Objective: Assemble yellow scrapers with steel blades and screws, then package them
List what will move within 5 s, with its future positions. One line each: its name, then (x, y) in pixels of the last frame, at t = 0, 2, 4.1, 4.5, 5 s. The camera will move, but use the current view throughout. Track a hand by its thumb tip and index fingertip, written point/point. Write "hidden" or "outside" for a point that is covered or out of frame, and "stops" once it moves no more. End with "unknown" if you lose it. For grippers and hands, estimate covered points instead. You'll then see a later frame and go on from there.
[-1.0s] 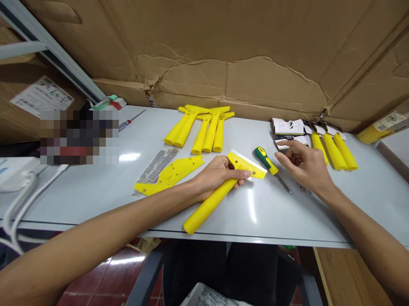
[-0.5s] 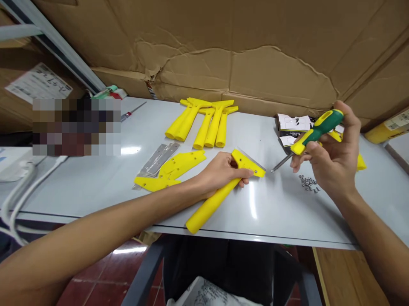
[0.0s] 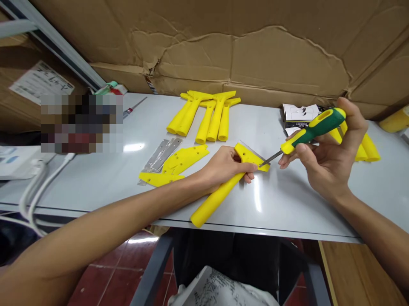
yellow scraper with steel blade: (230, 182) (232, 180) (233, 180) (235, 190) (235, 197)
green and yellow screwdriver: (304, 137) (308, 151) hidden (312, 173) (301, 184)
left hand: (260, 168)/(255, 173) (258, 164)/(255, 168) (259, 165)/(254, 171) (275, 189)/(267, 189) (277, 200)/(267, 186)
right hand: (282, 157)/(339, 106) (316, 165)/(344, 127) unknown

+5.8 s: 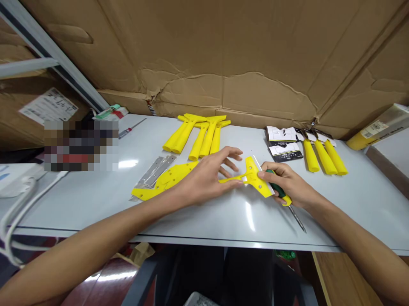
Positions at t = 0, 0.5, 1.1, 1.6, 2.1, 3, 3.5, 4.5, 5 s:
yellow scraper with steel blade: (238, 178) (255, 174) (246, 178) stops
green and yellow screwdriver: (284, 196) (286, 197) (284, 162) (282, 162) (280, 164) (274, 161) (278, 163) (274, 158) (271, 158)
left hand: (246, 184)/(245, 161) (237, 179)/(251, 176) (235, 179)/(244, 176) stops
right hand: (256, 177)/(263, 182) (256, 173)/(265, 177) (290, 145)/(296, 143) (284, 152)/(294, 147) (277, 158)/(289, 148) (258, 175)/(289, 143) (269, 173)/(301, 144) (273, 167)/(289, 142) (268, 174)/(285, 138)

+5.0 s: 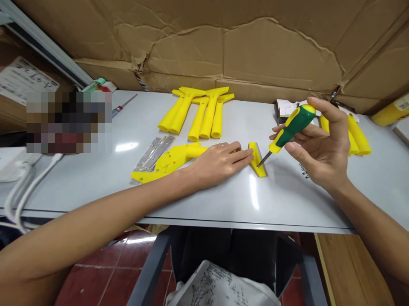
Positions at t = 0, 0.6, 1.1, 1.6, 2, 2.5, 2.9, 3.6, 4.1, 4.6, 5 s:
green and yellow screwdriver: (288, 133) (288, 139) (297, 139) (293, 137) (290, 136) (290, 141) (291, 141) (292, 135) (291, 135) (290, 139) (288, 140)
right hand: (281, 154)/(310, 104) (276, 163)/(316, 117) (273, 155)/(324, 105) (274, 158)/(317, 106) (282, 152)/(310, 103) (271, 164)/(314, 113) (270, 159)/(318, 114) (288, 147)/(317, 97) (288, 147)/(313, 99) (286, 155)/(301, 112) (282, 153)/(303, 111)

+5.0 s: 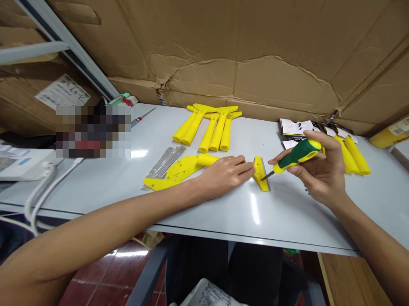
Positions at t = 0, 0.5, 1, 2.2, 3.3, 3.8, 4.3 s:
green and yellow screwdriver: (292, 158) (293, 163) (309, 147) (285, 174) stops
small steel screw: hidden hidden hidden hidden hidden (310, 180) (303, 173)
left hand: (248, 174)/(252, 170) (246, 176)/(251, 173) (247, 175)/(252, 172) (249, 181)/(264, 178) (246, 172)/(261, 171) stops
right hand: (286, 169)/(305, 136) (282, 170)/(306, 140) (301, 152)/(327, 117) (273, 171)/(275, 173) (310, 181)/(309, 181) (312, 181)/(312, 183) (306, 175)/(306, 174)

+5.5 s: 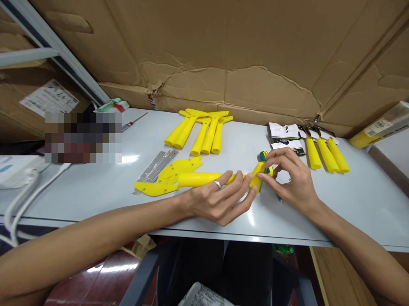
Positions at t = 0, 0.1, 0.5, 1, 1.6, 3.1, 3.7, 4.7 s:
yellow scraper with steel blade: (230, 179) (230, 180) (229, 179) (222, 156) (226, 181) (236, 200) (236, 201) (251, 179)
left hand: (247, 199)/(253, 190) (247, 198)/(253, 191) (246, 191)/(256, 183) (230, 158)/(243, 141) (239, 165)/(244, 169) (251, 186)/(256, 187) (255, 191)/(257, 193) (240, 176)/(244, 179)
right hand: (260, 174)/(263, 169) (258, 175)/(263, 160) (256, 180)/(257, 170) (293, 171)/(292, 170) (290, 166)/(290, 168) (258, 184)/(259, 174) (257, 191)/(263, 169) (263, 174)/(250, 174)

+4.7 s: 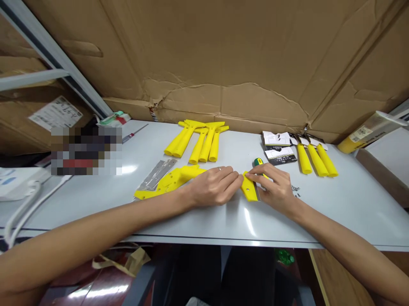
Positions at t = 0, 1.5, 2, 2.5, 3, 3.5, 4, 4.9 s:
yellow scraper with steel blade: (245, 184) (242, 192) stops
green and yellow screwdriver: (263, 172) (269, 157) (258, 153) (245, 156) (263, 153) (258, 151) (273, 146) (263, 156)
right hand: (257, 180)/(244, 180) (264, 166)/(289, 138) (248, 169)/(267, 131) (246, 166)/(251, 135) (249, 164)/(270, 132) (258, 157)/(269, 133) (266, 161)/(284, 130) (264, 167)/(276, 132)

